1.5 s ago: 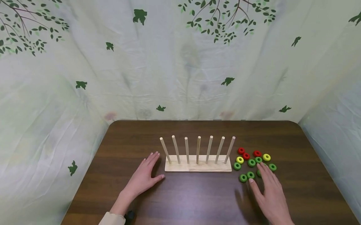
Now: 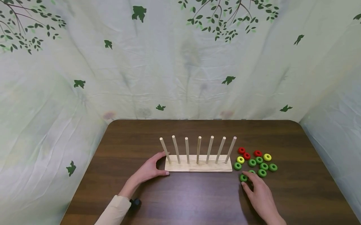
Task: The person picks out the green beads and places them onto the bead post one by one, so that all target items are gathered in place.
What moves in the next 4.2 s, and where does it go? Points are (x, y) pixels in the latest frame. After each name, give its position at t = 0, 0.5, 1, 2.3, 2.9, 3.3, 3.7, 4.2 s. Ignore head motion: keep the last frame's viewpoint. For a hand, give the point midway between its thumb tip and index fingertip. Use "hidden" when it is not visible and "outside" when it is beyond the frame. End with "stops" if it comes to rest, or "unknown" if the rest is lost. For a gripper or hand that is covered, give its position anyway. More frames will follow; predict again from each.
green ring bead: (244, 178) (243, 178) (241, 176) (213, 170) (200, 165) (192, 160) (185, 153) (177, 145)
right hand: (237, 177) (237, 178) (235, 174) (206, 171) (194, 167) (186, 163) (178, 155) (170, 148)

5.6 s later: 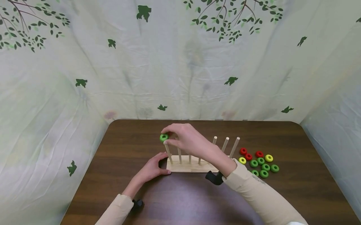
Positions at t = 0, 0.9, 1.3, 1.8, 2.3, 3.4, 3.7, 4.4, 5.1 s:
green ring bead: (164, 137) (164, 140) (172, 162) stops
right hand: (158, 139) (159, 141) (159, 140) (163, 143) (171, 158) (208, 174) (220, 176) (248, 174) (267, 169)

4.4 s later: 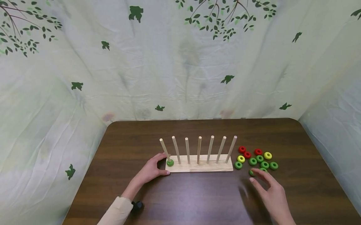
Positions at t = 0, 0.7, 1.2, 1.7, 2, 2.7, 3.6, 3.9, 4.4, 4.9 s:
green ring bead: (274, 166) (274, 166) (274, 166) (274, 165) (274, 164) (277, 165) (273, 163) (267, 163) (258, 162) (248, 162)
right hand: (246, 173) (266, 167) (271, 165) (268, 162) (267, 163) (269, 164) (267, 162) (262, 163) (252, 163) (243, 163)

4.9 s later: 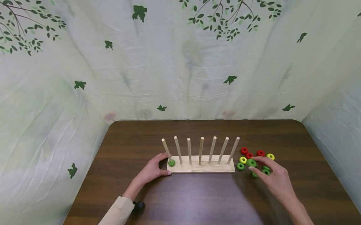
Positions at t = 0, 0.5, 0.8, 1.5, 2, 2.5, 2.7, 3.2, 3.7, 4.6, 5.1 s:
green ring bead: (252, 163) (243, 163) (236, 163) (224, 164) (212, 163) (196, 160) (190, 158) (178, 144) (168, 137) (163, 138) (163, 140)
right hand: (245, 164) (236, 165) (230, 165) (217, 166) (206, 164) (190, 161) (185, 160) (172, 147) (163, 139) (156, 141) (157, 143)

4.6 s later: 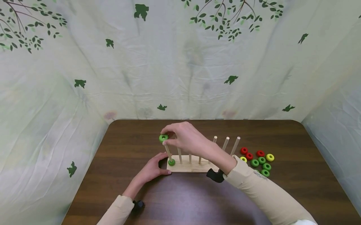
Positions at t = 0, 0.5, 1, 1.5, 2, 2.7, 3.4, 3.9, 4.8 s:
green ring bead: (164, 137) (163, 140) (171, 160) stops
right hand: (157, 140) (158, 142) (159, 139) (166, 140) (177, 153) (194, 168) (223, 174) (245, 173) (256, 171)

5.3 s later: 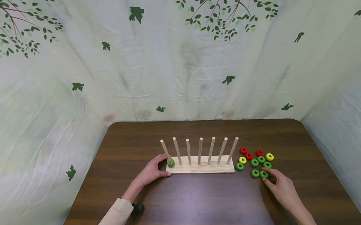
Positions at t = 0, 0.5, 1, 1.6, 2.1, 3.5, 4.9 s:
green ring bead: (264, 174) (264, 173) (259, 171) (245, 165) (232, 165) (190, 155) (162, 137)
right hand: (257, 174) (257, 173) (252, 169) (239, 166) (227, 167) (187, 158) (158, 140)

